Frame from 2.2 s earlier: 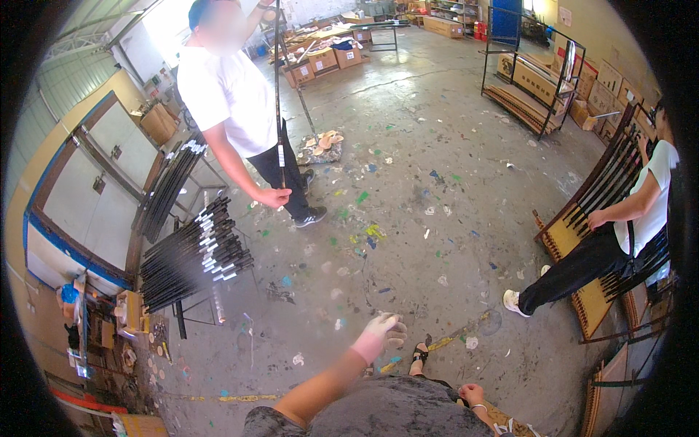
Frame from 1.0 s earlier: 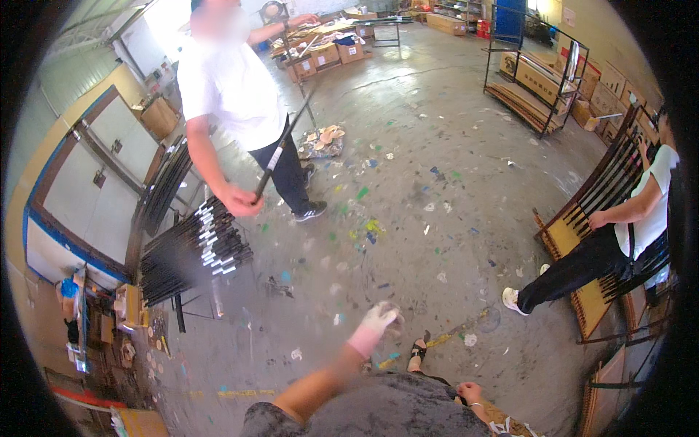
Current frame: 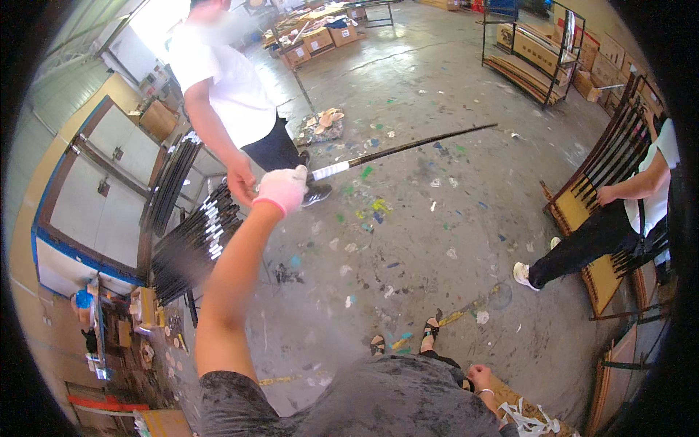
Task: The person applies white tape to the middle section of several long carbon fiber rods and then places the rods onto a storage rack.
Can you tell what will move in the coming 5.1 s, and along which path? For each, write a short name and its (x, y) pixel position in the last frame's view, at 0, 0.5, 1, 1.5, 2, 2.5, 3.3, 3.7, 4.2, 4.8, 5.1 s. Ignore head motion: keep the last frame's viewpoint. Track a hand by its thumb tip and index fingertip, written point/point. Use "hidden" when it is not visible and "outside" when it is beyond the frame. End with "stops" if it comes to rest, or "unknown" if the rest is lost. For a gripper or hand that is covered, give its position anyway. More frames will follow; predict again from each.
black carbon fiber rod: (382, 153) (419, 121) (431, 130) (448, 134) (419, 159) (438, 143) (435, 144) (438, 145) (437, 160) (412, 218) (465, 227)
white tape strip: (330, 170) (406, 195) (422, 208) (436, 220) (487, 236) (514, 245) (520, 252) (524, 255) (522, 264) (526, 333) (542, 399)
left hand: (305, 187)/(297, 180) (385, 230)/(404, 242) (412, 245)/(420, 246) (438, 266)/(434, 257) (407, 299)/(408, 289) (427, 248)/(431, 246) (426, 231)/(426, 234) (430, 228)/(428, 232) (424, 231)/(423, 240) (413, 244)/(410, 250) (472, 233)/(473, 240)
right hand: (471, 366)/(470, 368) (451, 275)/(452, 262) (431, 241)/(432, 235) (456, 268)/(465, 260) (569, 241)/(569, 244) (594, 295)/(596, 298) (605, 312)/(606, 318) (609, 315)/(609, 320) (609, 319)/(609, 323) (575, 381)/(578, 386) outside

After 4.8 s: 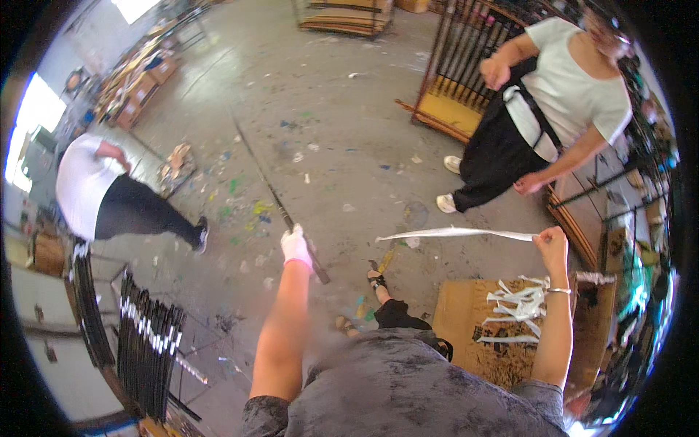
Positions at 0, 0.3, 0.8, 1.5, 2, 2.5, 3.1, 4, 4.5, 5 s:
black carbon fiber rod: (277, 201) (332, 178) (448, 145) (472, 65) (472, 65) (472, 65) hidden hidden hidden hidden
white tape strip: (457, 232) (517, 274) (545, 300) (551, 302) (513, 291) (545, 316) hidden hidden hidden hidden
left hand: (298, 222)/(299, 230) (345, 179)/(350, 185) (436, 143)/(439, 140) (433, 142)/(438, 149) (332, 241)/(336, 248) (291, 267)/(299, 270) (328, 305)/(327, 303) (309, 346)/(313, 348) (309, 345)/(308, 349) (306, 333)/(307, 336)
right hand: (538, 240)/(546, 241) (563, 299)/(569, 302) (562, 325)/(566, 330) (566, 322)/(572, 325) (455, 300)/(456, 300) (566, 325)/(573, 325) (508, 286)/(518, 276) (423, 263)/(424, 265) (432, 281)/(435, 283) (421, 270)/(422, 273)

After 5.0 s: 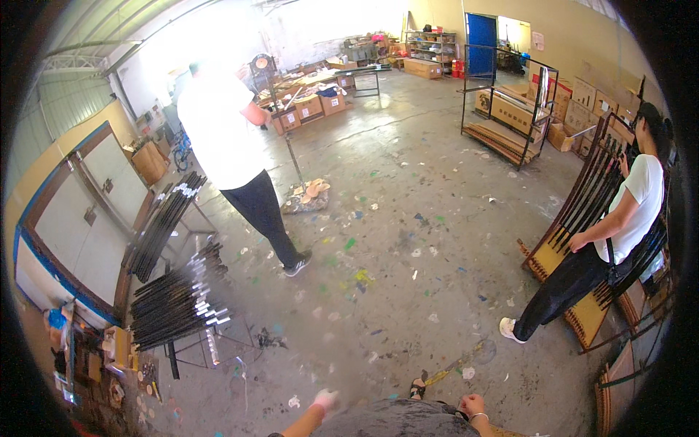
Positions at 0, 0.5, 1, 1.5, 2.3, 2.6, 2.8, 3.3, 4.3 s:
left hand: (339, 393)/(336, 395) (334, 408)/(331, 409) (341, 402)/(338, 401) (336, 409)/(336, 405) (335, 408)/(332, 409) (335, 408)/(333, 411) (336, 405)/(335, 408) stops
right hand: (464, 398)/(463, 402) (464, 419)/(465, 422) (466, 414)/(465, 417) (464, 423)/(464, 425) (464, 405)/(464, 409) stops

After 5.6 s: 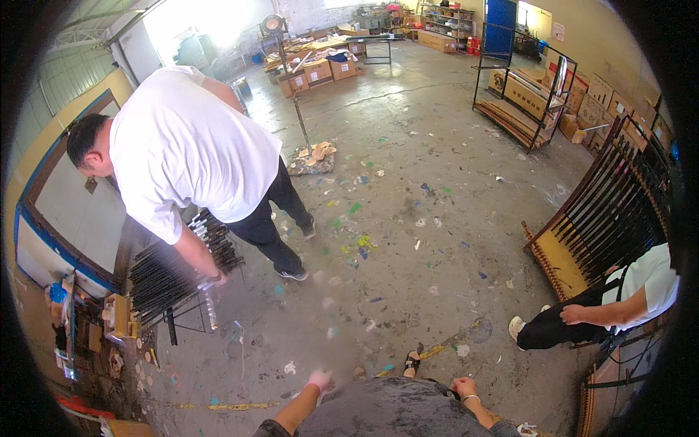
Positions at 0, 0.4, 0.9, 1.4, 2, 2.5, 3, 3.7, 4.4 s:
left hand: (332, 371)/(332, 372) (337, 369)/(337, 372) (336, 387)/(333, 388) (334, 376)/(328, 375) (337, 382)/(329, 381) stops
right hand: (455, 380)/(454, 383) (460, 378)/(460, 382) (464, 363)/(464, 366) (462, 370)/(463, 371) stops

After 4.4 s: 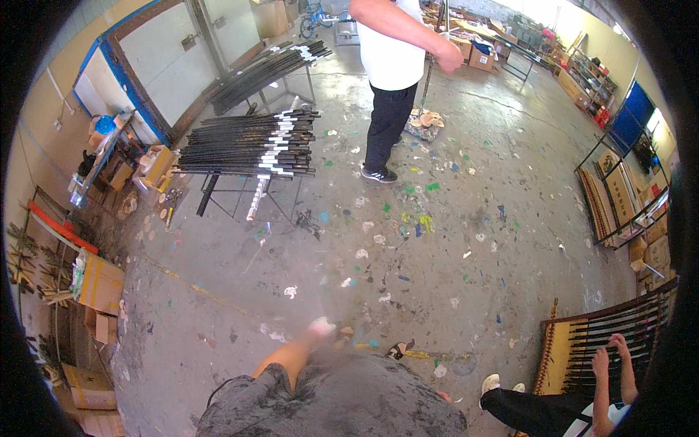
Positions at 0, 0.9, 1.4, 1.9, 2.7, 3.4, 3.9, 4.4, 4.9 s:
right hand: (432, 390)/(433, 392) (429, 393)/(429, 395) (423, 402)/(424, 404) (423, 402)/(421, 403) (422, 397)/(420, 398) (423, 392)/(422, 392) (422, 394)/(421, 394) (420, 394)/(419, 394) (418, 399)/(416, 400)

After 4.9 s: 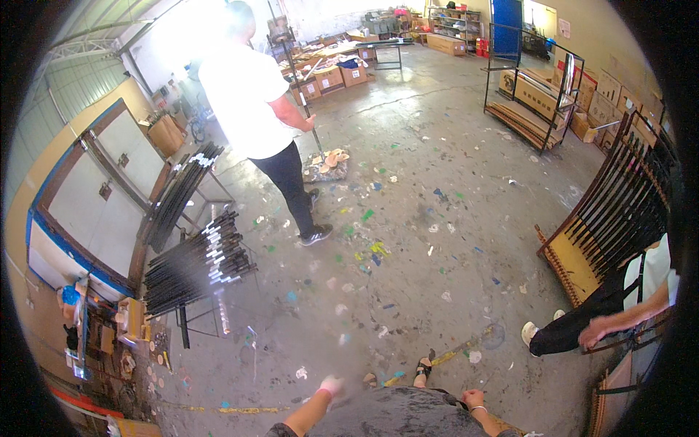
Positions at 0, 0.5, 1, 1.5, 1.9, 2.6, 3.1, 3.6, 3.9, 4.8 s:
black carbon fiber rod: (293, 68) (293, 68) (293, 68) (293, 68) (293, 68) (422, 125) (474, 155) (460, 165) (467, 169) (439, 178)
white tape strip: (307, 111) (307, 111) (307, 111) (307, 111) (307, 111) (375, 170) (465, 227) (453, 240) (458, 247) (510, 274)
left hand: (343, 379)/(341, 382) (348, 381)/(348, 385) (358, 364)/(354, 359) (388, 327)/(379, 315) (317, 220)/(304, 199) (363, 196)/(346, 194) (432, 260)/(436, 259) (432, 271)/(433, 261) (447, 288)/(452, 267) (425, 268)/(433, 267)
right hand: (465, 393)/(463, 395) (469, 394)/(468, 395) (472, 388)/(470, 392) (470, 387)/(469, 391) (472, 385)/(471, 389) (471, 380)/(471, 383) (453, 259)/(453, 251) (448, 268)/(449, 268) (458, 291)/(467, 270) (591, 317)/(592, 321)

